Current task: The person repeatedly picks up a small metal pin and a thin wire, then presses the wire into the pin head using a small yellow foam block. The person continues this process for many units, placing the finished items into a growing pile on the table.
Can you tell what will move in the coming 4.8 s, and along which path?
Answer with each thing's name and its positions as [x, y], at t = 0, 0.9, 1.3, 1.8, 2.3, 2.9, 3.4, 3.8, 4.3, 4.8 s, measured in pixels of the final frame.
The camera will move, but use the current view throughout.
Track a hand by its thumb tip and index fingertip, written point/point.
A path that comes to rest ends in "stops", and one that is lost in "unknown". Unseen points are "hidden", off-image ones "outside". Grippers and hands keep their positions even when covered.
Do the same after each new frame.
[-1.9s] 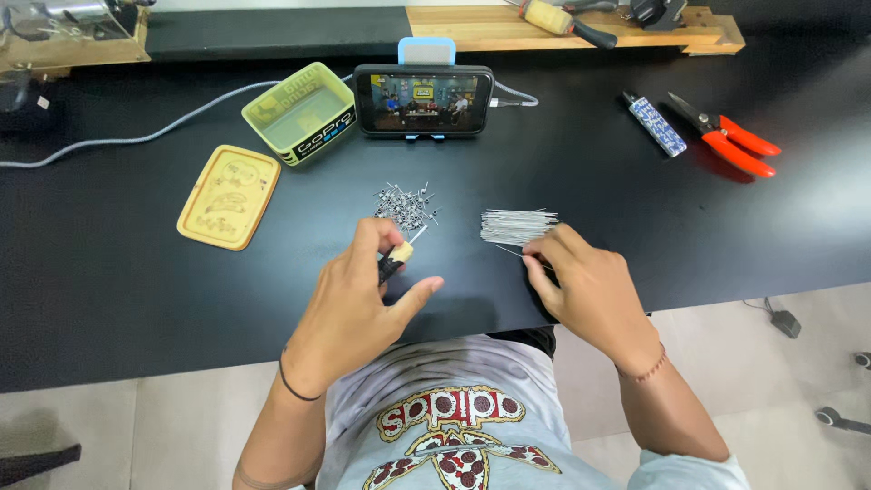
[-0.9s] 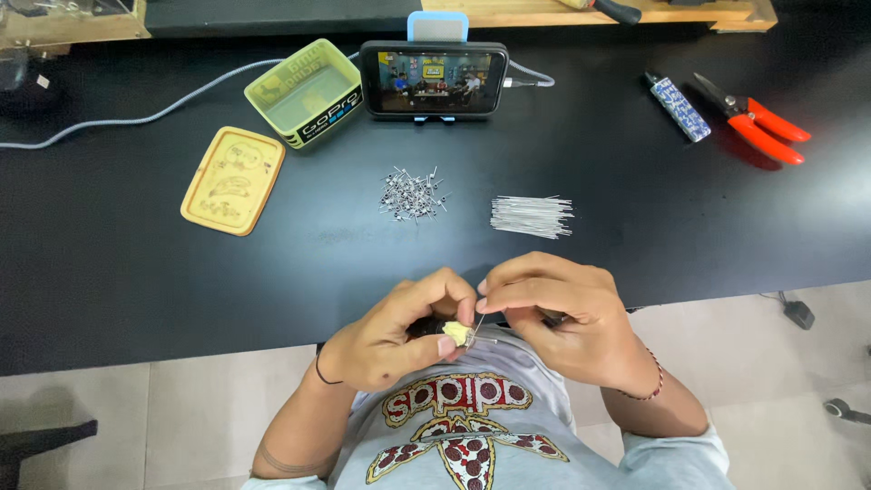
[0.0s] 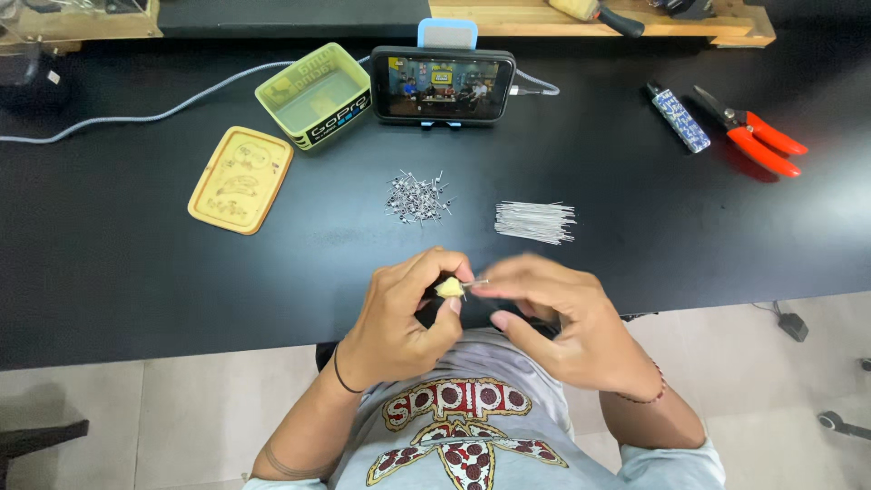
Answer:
black-handled winding rod with yellow collar: [445, 289] [461, 288] [477, 286] [472, 274] [472, 269] [460, 264] [408, 226] [421, 252] [428, 274] [471, 325]
rounded yellow-tipped pressing tool: [533, 308] [501, 281] [508, 276] [504, 267] [504, 261] [518, 247] [543, 255] [564, 261] [590, 268] [572, 266]
thin silver wire: [465, 291] [483, 300] [483, 291] [482, 280] [482, 272] [475, 257] hidden hidden hidden hidden
thin silver wire: hidden hidden hidden hidden hidden hidden hidden [533, 240] [529, 246] [492, 325]
left hand: [461, 297]/[471, 276] [477, 300]/[481, 279] [472, 291]/[496, 268] [470, 282]/[489, 262] [471, 274]/[484, 260] [465, 285]/[455, 259] [443, 255]/[402, 217] [458, 275]/[418, 245] [449, 284]/[441, 255] [481, 333]/[487, 321]
right hand: [496, 313]/[474, 298] [502, 292]/[507, 271] [511, 278]/[507, 255] [505, 276]/[511, 256] [505, 280]/[514, 250] [521, 257]/[517, 235] [541, 238]/[541, 238] [545, 244]/[544, 237] [548, 260]/[539, 252] [524, 288]/[505, 306]

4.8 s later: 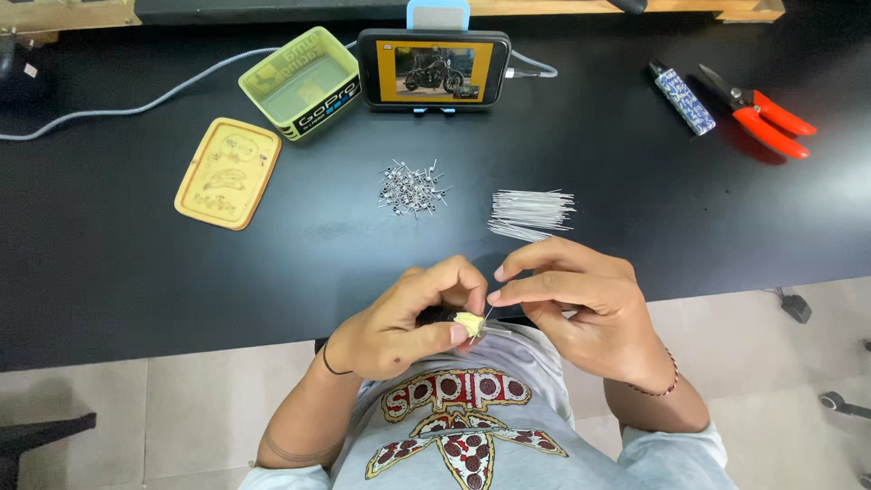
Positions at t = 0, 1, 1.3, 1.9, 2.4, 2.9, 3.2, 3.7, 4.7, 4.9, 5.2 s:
black-handled winding rod with yellow collar: [461, 323] [449, 276] [459, 273] [481, 286] [476, 278] [476, 270] [464, 263] [460, 264] [434, 269] [458, 318] [459, 322]
rounded yellow-tipped pressing tool: [567, 258] [523, 254] [506, 262] [513, 279] [510, 272] [509, 267] [501, 254] [503, 253] [582, 263] [578, 271] [570, 284]
thin silver wire: [483, 321] [476, 279] [483, 274] [488, 255] [488, 274] [487, 267] [478, 265] [478, 256] hidden hidden hidden
thin silver wire: hidden hidden hidden hidden hidden hidden hidden hidden [512, 245] [494, 315] [482, 320]
left hand: [472, 330]/[478, 318] [470, 288]/[474, 266] [476, 285]/[481, 266] [475, 292]/[501, 267] [474, 285]/[498, 263] [477, 279]/[494, 258] [470, 270]/[482, 244] [468, 282]/[461, 245] [452, 282]/[445, 252] [468, 327]/[478, 310] [471, 328]/[480, 316]
right hand: [516, 283]/[496, 302] [528, 271]/[527, 244] [509, 278]/[515, 248] [521, 239]/[537, 296] [526, 236]/[524, 285] [524, 228]/[520, 281] [513, 267]/[516, 251] [506, 262]/[504, 234] [540, 255]/[530, 243] [517, 283]/[494, 297] [513, 282]/[492, 304]

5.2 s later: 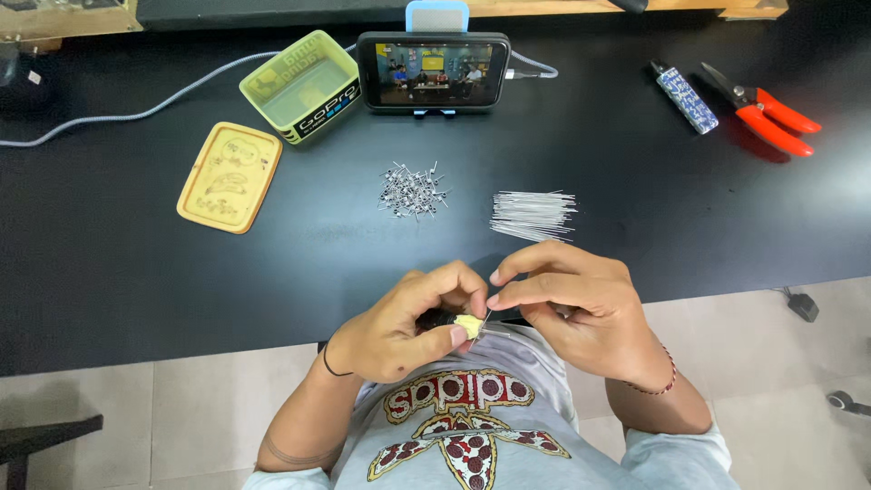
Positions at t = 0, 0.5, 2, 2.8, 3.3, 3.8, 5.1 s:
black-handled winding rod with yellow collar: [460, 325] [454, 293] [477, 275] [473, 266] [471, 262] [462, 263] [417, 276]
rounded yellow-tipped pressing tool: [572, 286] [557, 312] [508, 266] [508, 260] [504, 255] [509, 250] [585, 262]
thin silver wire: [483, 324] [474, 296] hidden [484, 263] [482, 257] [480, 256] [442, 168]
left hand: [473, 332]/[481, 319] [465, 301]/[476, 282] [471, 280]/[497, 254] [474, 275]/[490, 255] [473, 263]/[463, 260] [467, 280]/[458, 254] [442, 293]/[423, 256]
right hand: [514, 285]/[493, 307] [507, 300]/[487, 306] [522, 244]/[498, 239] [520, 226]/[520, 273] [512, 226]/[518, 278] [511, 261]/[509, 233] [541, 254]/[534, 247]

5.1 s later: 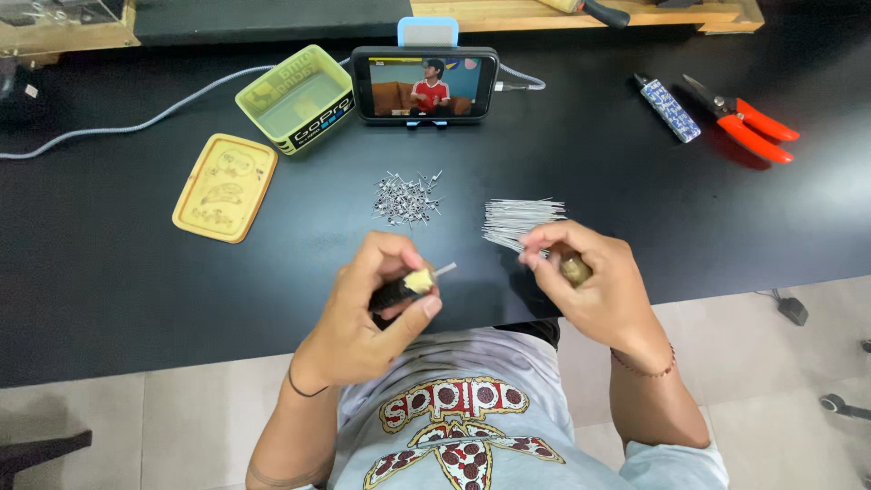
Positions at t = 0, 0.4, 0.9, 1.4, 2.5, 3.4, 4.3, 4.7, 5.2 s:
black-handled winding rod with yellow collar: [411, 284] [456, 333] [458, 332] [443, 287] [461, 286] [470, 274] [467, 273] [458, 276] [466, 276]
rounded yellow-tipped pressing tool: [574, 269] [561, 275] [542, 282] [521, 290] [498, 279] [497, 265] stops
thin silver wire: [517, 249] [483, 332] [479, 333] [471, 292] [481, 309] hidden [480, 264] [476, 270] [484, 270]
left hand: [435, 302]/[416, 266] [467, 343]/[477, 328] [467, 342]/[476, 327] [458, 293]/[466, 278] [470, 296]/[476, 280] [465, 279]/[488, 260] [470, 276]/[466, 269] [461, 291]/[456, 263] [466, 285]/[461, 274]
right hand: [532, 262]/[525, 255] [516, 296]/[492, 310] [515, 300]/[490, 314] [515, 305]/[488, 283] [504, 289]/[505, 268] [508, 258]/[502, 246] [509, 244]/[512, 283] [503, 275]/[500, 249] [509, 253]/[509, 281]

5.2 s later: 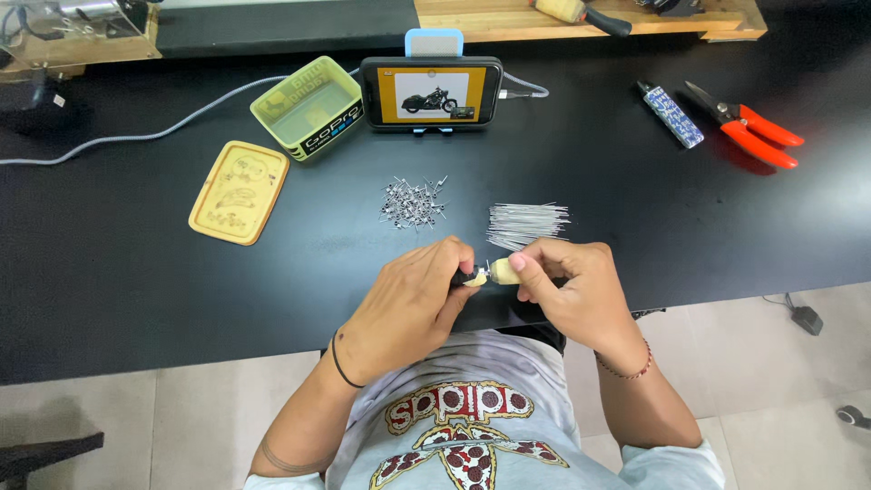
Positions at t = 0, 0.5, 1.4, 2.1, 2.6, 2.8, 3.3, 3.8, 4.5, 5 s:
black-handled winding rod with yellow collar: [471, 278] [459, 277] [412, 260] [401, 275] [395, 273] [403, 281] [421, 302] [414, 302] [419, 305] [438, 358]
rounded yellow-tipped pressing tool: [506, 271] [511, 259] hidden hidden hidden hidden [585, 270] [572, 269] [572, 271] [544, 332]
thin silver wire: [489, 271] [476, 268] [408, 157] stops
thin silver wire: hidden hidden [530, 251] [528, 250] [526, 250] [526, 251] [528, 239] [530, 238] [526, 240] [469, 348]
left hand: [471, 286]/[466, 276] [466, 297]/[459, 265] [444, 278]/[411, 239] [423, 281]/[401, 262] [414, 276]/[397, 257] [420, 287]/[404, 265] [433, 316]/[428, 283] [429, 314]/[425, 286] [435, 312]/[432, 292] [446, 369]/[456, 348]
right hand: [513, 255]/[514, 283] [518, 270]/[512, 241] [534, 253]/[533, 255] [535, 249]/[533, 251] [532, 256]/[533, 257] [533, 254]/[534, 259] [547, 248]/[547, 242] [537, 250]/[529, 233] [535, 255]/[527, 242] [499, 313]/[473, 329]

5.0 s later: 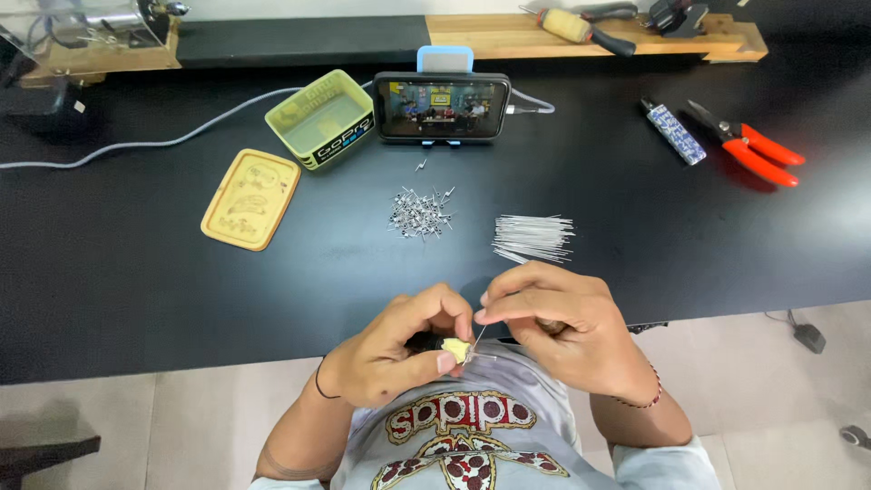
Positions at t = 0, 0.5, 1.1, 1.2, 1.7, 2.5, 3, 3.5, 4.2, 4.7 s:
black-handled winding rod with yellow collar: [448, 347] [451, 340] [438, 288] [438, 285] [454, 282] [466, 281] [464, 279] [470, 277] [423, 261] [387, 249]
rounded yellow-tipped pressing tool: [551, 325] [550, 323] [512, 300] [506, 270] [487, 274] [501, 274] [496, 272] [500, 271] hidden hidden
thin silver wire: [478, 339] [473, 340] [468, 292] [466, 289] [479, 287] [480, 285] [478, 273] [483, 270] hidden hidden
left hand: [456, 357]/[465, 339] [457, 344]/[466, 332] [453, 294]/[461, 278] [455, 298]/[460, 280] [471, 290]/[475, 275] [470, 293]/[475, 270] [466, 287]/[476, 262] [473, 281]/[471, 268] [385, 244]/[390, 230] [398, 254]/[381, 241]
right hand: [507, 307]/[482, 321] [508, 307]/[481, 323] [508, 312]/[478, 290] [524, 282]/[504, 272] [496, 284]/[495, 268] [511, 274]/[511, 267] [503, 260]/[502, 273] [508, 248]/[518, 294] [529, 270]/[528, 257] [540, 266]/[540, 268]

